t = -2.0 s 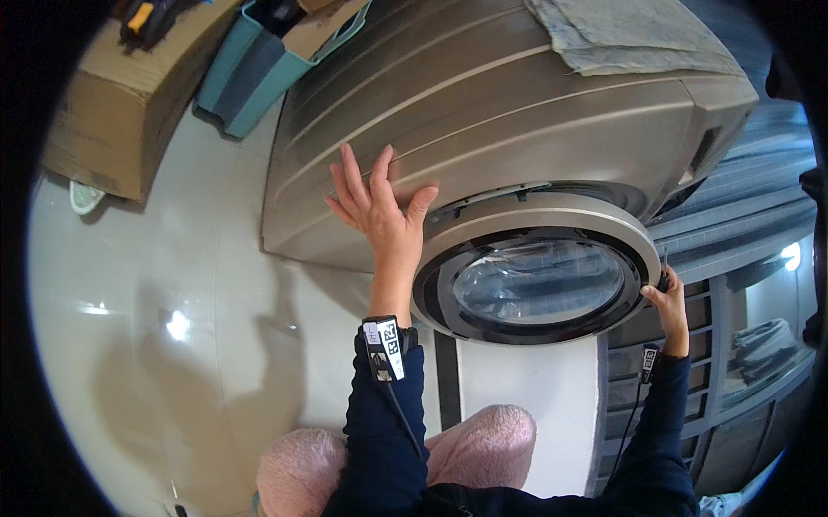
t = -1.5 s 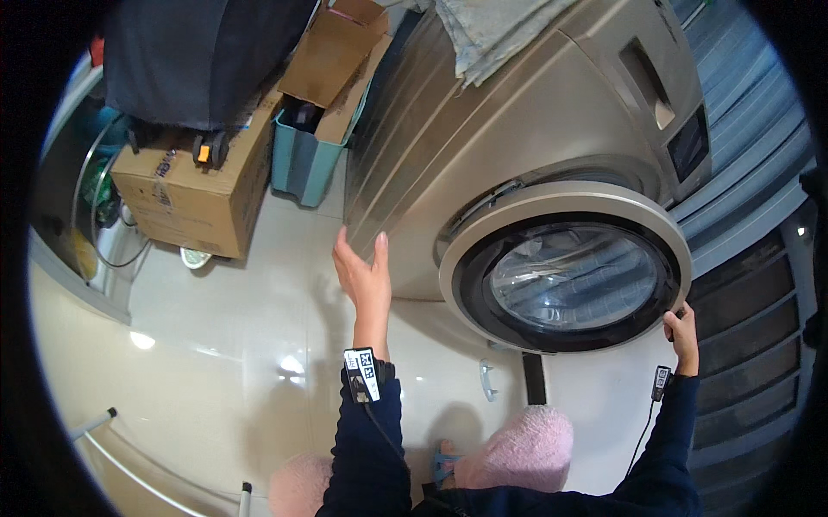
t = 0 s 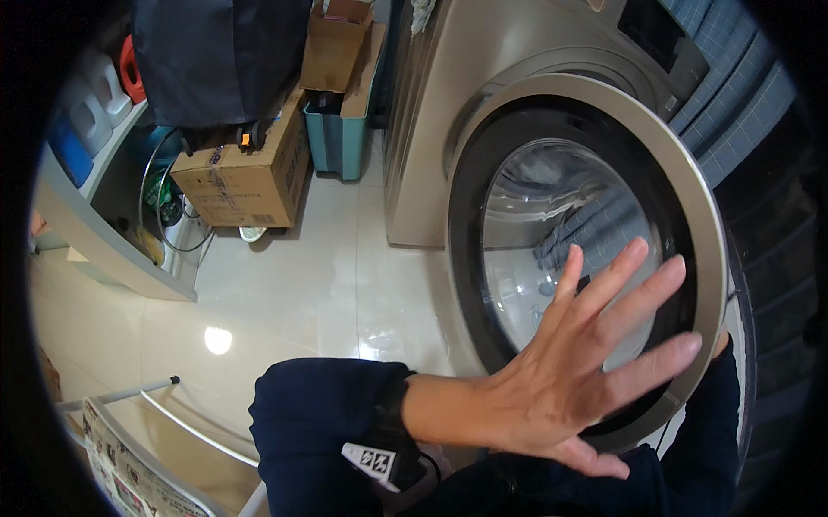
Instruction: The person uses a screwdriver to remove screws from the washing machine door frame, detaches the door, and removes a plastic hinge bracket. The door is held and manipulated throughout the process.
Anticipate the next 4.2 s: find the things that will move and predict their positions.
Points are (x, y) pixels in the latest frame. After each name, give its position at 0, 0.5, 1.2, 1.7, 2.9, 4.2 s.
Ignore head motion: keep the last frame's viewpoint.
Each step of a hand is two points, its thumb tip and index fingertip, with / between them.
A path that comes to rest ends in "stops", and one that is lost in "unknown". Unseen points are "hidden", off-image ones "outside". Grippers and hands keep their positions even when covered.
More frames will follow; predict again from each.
round washing machine door: (582, 252) (408, 244) (249, 211) (220, 202) (338, 181) (326, 186)
black-handled screwdriver: (681, 294) (511, 360) (426, 249) (425, 222) (398, 235) (443, 213)
left hand: (608, 437)/(690, 337) (324, 447)/(200, 310) (46, 222)/(65, 220) (47, 175)/(50, 160) (343, 69)/(294, 25) (334, 39)/(266, 12)
right hand: (712, 333)/(683, 278) (528, 407)/(421, 425) (424, 224)/(402, 235) (416, 205)/(402, 216) (395, 216)/(378, 215) (449, 204)/(426, 205)

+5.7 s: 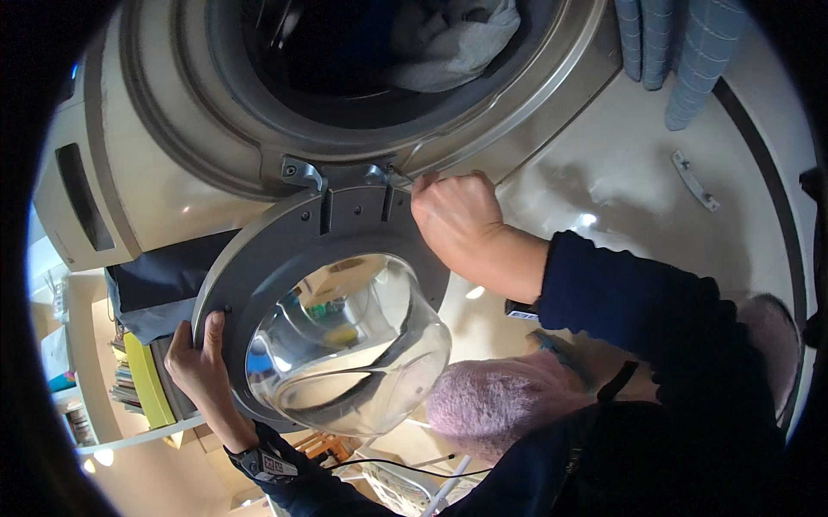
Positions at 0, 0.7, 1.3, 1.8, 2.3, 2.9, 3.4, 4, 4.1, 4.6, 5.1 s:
round washing machine door: (326, 313) (329, 310) (329, 309) (323, 326) (318, 327) (317, 329) (317, 332) (318, 343) (317, 345) (338, 319) (336, 320)
black-handled screwdriver: (408, 180) (409, 173) (419, 197) (368, 223) (353, 223) (333, 200) (346, 184) (358, 170) (382, 167) (452, 193) (441, 201)
left hand: (211, 311)/(198, 342) (211, 306)/(198, 338) (209, 306)/(200, 338) (229, 305)/(211, 342) (233, 301)/(219, 337) (235, 299)/(218, 336) (236, 296)/(217, 337) (239, 298)/(222, 324) (242, 301)/(227, 325) (241, 305)/(223, 338) (235, 305)/(214, 340)
right hand: (433, 206)/(429, 186) (432, 189)/(439, 187) (409, 209)/(433, 206) (366, 228)/(349, 231) (343, 200)/(323, 234) (338, 184)/(308, 211) (334, 195)/(355, 215) (356, 188)/(376, 159) (389, 181)/(406, 165) (426, 211)/(444, 206) (414, 223)/(431, 216)

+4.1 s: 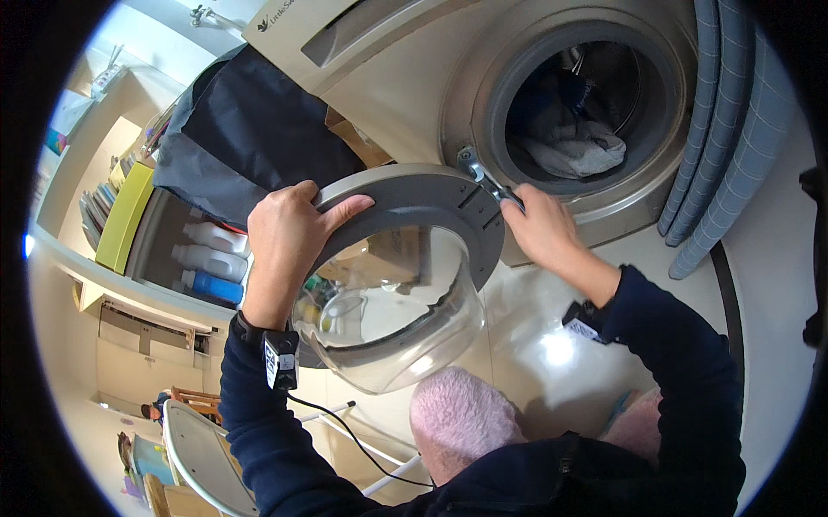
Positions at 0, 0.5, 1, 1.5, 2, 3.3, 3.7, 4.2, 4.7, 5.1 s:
round washing machine door: (392, 278) (394, 277) (392, 277) (387, 280) (383, 274) (376, 288) (397, 306) (421, 321) (423, 328) (425, 332)
black-handled screwdriver: (505, 193) (511, 244) (498, 246) (492, 255) (490, 252) (498, 269) (513, 284) (529, 293) (525, 300) (523, 303)
left hand: (364, 203)/(314, 214) (352, 206)/(298, 222) (338, 204)/(286, 218) (328, 196)/(275, 208) (317, 198)/(263, 208) (254, 278)/(213, 268) (310, 313)/(268, 297) (349, 345)/(315, 322) (359, 355)/(324, 330) (361, 354)/(327, 334)
right hand: (508, 203)/(516, 202) (488, 245)/(497, 251) (475, 248)/(482, 253) (470, 256)/(476, 262) (465, 252)/(471, 260) (464, 285)/(479, 269) (482, 302)/(496, 280) (500, 315)/(510, 289) (503, 321)/(510, 299) (503, 322)/(510, 303)

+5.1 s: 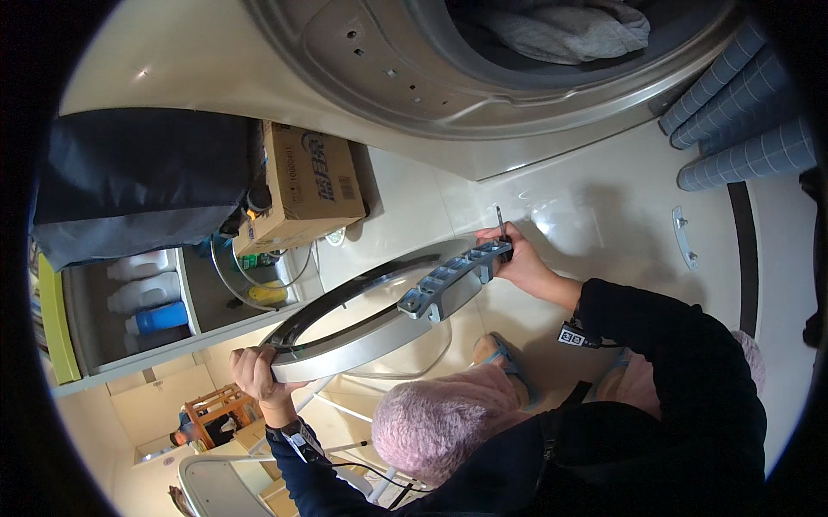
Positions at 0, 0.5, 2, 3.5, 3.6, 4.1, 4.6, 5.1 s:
round washing machine door: (382, 313) (386, 316) (384, 302) (372, 297) (370, 298) (370, 293) (359, 289) (359, 309)
black-handled screwdriver: (503, 238) (506, 241) (497, 231) (489, 196) (489, 199) (488, 190) (484, 207) (423, 187)
left hand: (312, 369)/(268, 353) (323, 365)/(278, 351) (314, 346)/(273, 342) (307, 329)/(268, 327) (308, 329)/(268, 330) (308, 325)/(267, 330) (311, 319)/(272, 330) (330, 315)/(287, 332)
right hand: (481, 267)/(486, 240) (484, 265)/(488, 243) (477, 265)/(485, 223) (471, 215)/(471, 200) (472, 216)/(473, 203) (469, 212)/(469, 199) (466, 223)/(463, 220) (409, 220)/(409, 188)

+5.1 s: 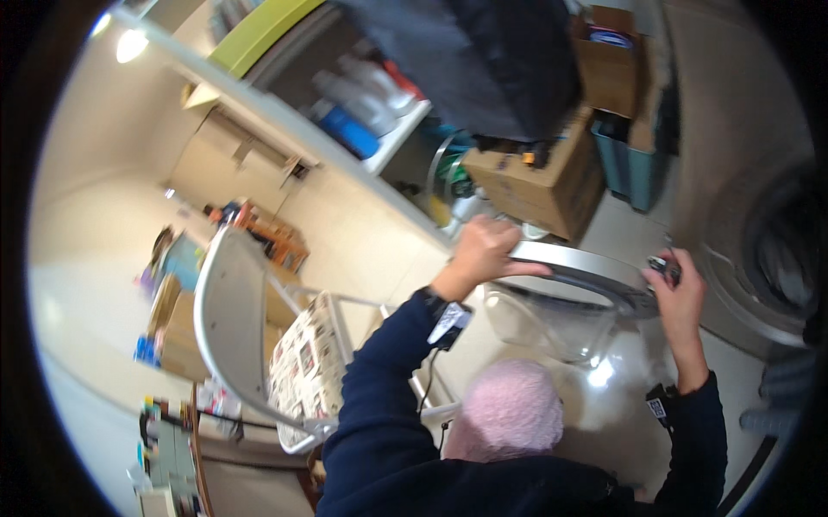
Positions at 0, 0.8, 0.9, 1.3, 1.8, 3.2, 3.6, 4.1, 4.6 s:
round washing machine door: (569, 291) (564, 288) (562, 290) (564, 290) (578, 287) (573, 290) (553, 308) stops
black-handled screwdriver: (671, 265) (660, 268) (659, 262) (661, 259) (750, 274) (702, 348) (680, 353) (659, 371) (659, 371)
left hand: (543, 274)/(501, 251) (570, 268)/(533, 244) (570, 269)/(533, 245) (573, 271)/(531, 250) (527, 268)/(490, 248) (515, 276)/(479, 245) (493, 290)/(465, 251) (480, 295)/(465, 246) (493, 288)/(475, 242)
right hand: (647, 273)/(663, 257) (668, 263)/(680, 245) (667, 263)/(680, 240) (666, 258)/(680, 222) (712, 286)/(709, 288) (677, 358)/(679, 363) (656, 365)/(658, 365) (662, 328)/(665, 309) (655, 321)/(660, 314)

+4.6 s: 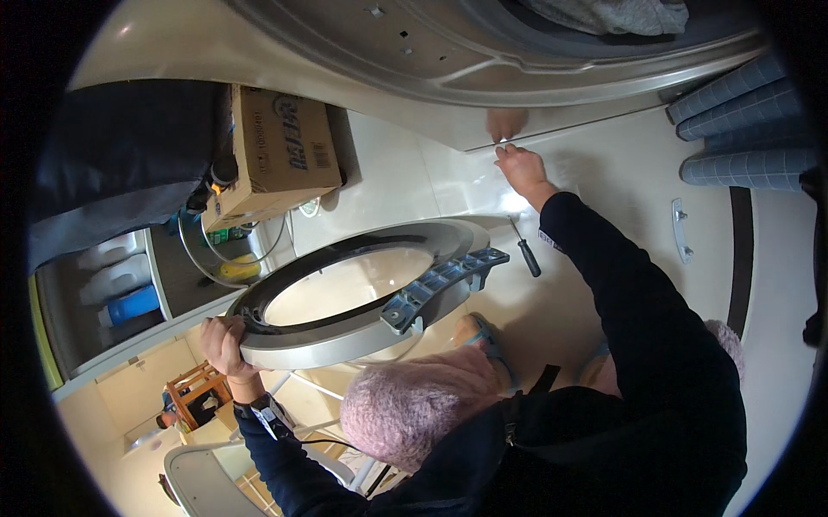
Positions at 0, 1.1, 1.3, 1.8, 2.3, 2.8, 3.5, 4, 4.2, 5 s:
small metal screw: (498, 146) (443, 176) (411, 218) (410, 270) (409, 268) (410, 268) (411, 273) (414, 288) (419, 292) hidden
left hand: (276, 354)/(236, 327) (252, 342)/(247, 329) (250, 338)/(246, 329) stops
right hand: (500, 164)/(500, 152) (451, 172)/(443, 176) (424, 209)/(409, 217) (416, 262)/(399, 271) (415, 258)/(399, 269) (416, 259)/(398, 267) (416, 267)/(399, 262) (416, 280)/(408, 273) (418, 283)/(415, 275) (417, 276)/(412, 273)

